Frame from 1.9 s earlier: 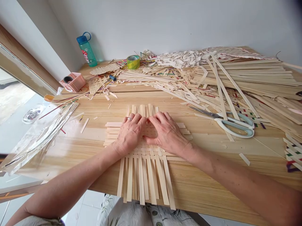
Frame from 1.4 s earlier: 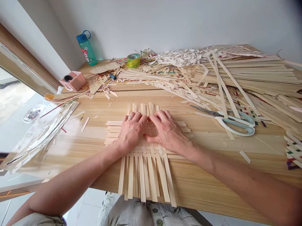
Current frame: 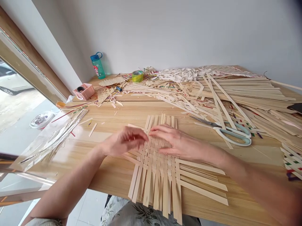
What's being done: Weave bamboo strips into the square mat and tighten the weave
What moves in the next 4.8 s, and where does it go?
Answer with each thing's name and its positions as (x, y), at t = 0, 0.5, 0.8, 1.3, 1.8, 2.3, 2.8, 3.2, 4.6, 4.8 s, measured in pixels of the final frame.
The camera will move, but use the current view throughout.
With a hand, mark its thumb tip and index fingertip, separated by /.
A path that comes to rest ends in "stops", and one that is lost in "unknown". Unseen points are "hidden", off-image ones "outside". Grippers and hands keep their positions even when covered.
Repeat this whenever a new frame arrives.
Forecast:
woven bamboo strip mat: (158, 157) (158, 152) stops
left hand: (144, 143)/(147, 145) (137, 136)/(139, 137) (137, 134)/(142, 133) (139, 136)/(144, 134) (136, 130)/(138, 129) (138, 130)/(136, 133) (137, 132)/(133, 136) (136, 134)/(132, 138) (151, 137)/(153, 136) (154, 139)/(160, 134)
right hand: (157, 149)/(149, 137) (156, 144)/(157, 133) (151, 144)/(153, 135) (150, 144)/(152, 134) (149, 144)/(149, 134) (147, 145)/(148, 133) (146, 147)/(146, 133) (145, 148)/(146, 133) (167, 135)/(165, 130) (170, 135)/(173, 133)

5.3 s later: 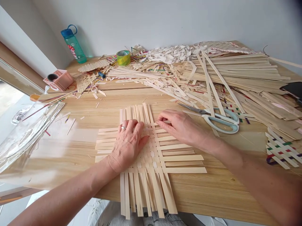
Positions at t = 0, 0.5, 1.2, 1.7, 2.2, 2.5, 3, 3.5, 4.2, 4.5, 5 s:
woven bamboo strip mat: (141, 146) (141, 146) (141, 146) (141, 146) (141, 146) (141, 147) (141, 145) (141, 147) (141, 147) (140, 148) (141, 158)
left hand: (145, 135)/(144, 128) (145, 134)/(144, 127) (145, 134)/(145, 125) (146, 134)/(145, 125) (145, 134)/(146, 126) (146, 135)/(146, 126) (145, 134)/(145, 124) (123, 134)/(130, 125) (128, 131)/(134, 130) (125, 129)/(131, 125) (124, 139)/(112, 140)
right hand: (159, 121)/(161, 126) (159, 120)/(163, 127) (155, 123)/(166, 128) (156, 123)/(168, 127) (156, 123)/(167, 128) (156, 124)/(167, 129) (155, 122)/(160, 124) (146, 140)/(144, 130) (138, 146)/(138, 130) (141, 141)/(140, 127) (186, 121)/(183, 117)

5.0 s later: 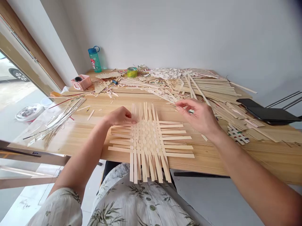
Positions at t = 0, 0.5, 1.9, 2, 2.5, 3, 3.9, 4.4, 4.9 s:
woven bamboo strip mat: (147, 136) (153, 123) (151, 122) (152, 121) (153, 120) (150, 125) (146, 125) stops
left hand: (136, 123)/(127, 123) (134, 112)/(131, 113) (133, 121)/(131, 123) (134, 121)/(131, 123) (135, 122)/(131, 124) (132, 126)/(129, 126) (134, 130)/(138, 131) (135, 129)/(136, 131) (137, 128)/(135, 131)

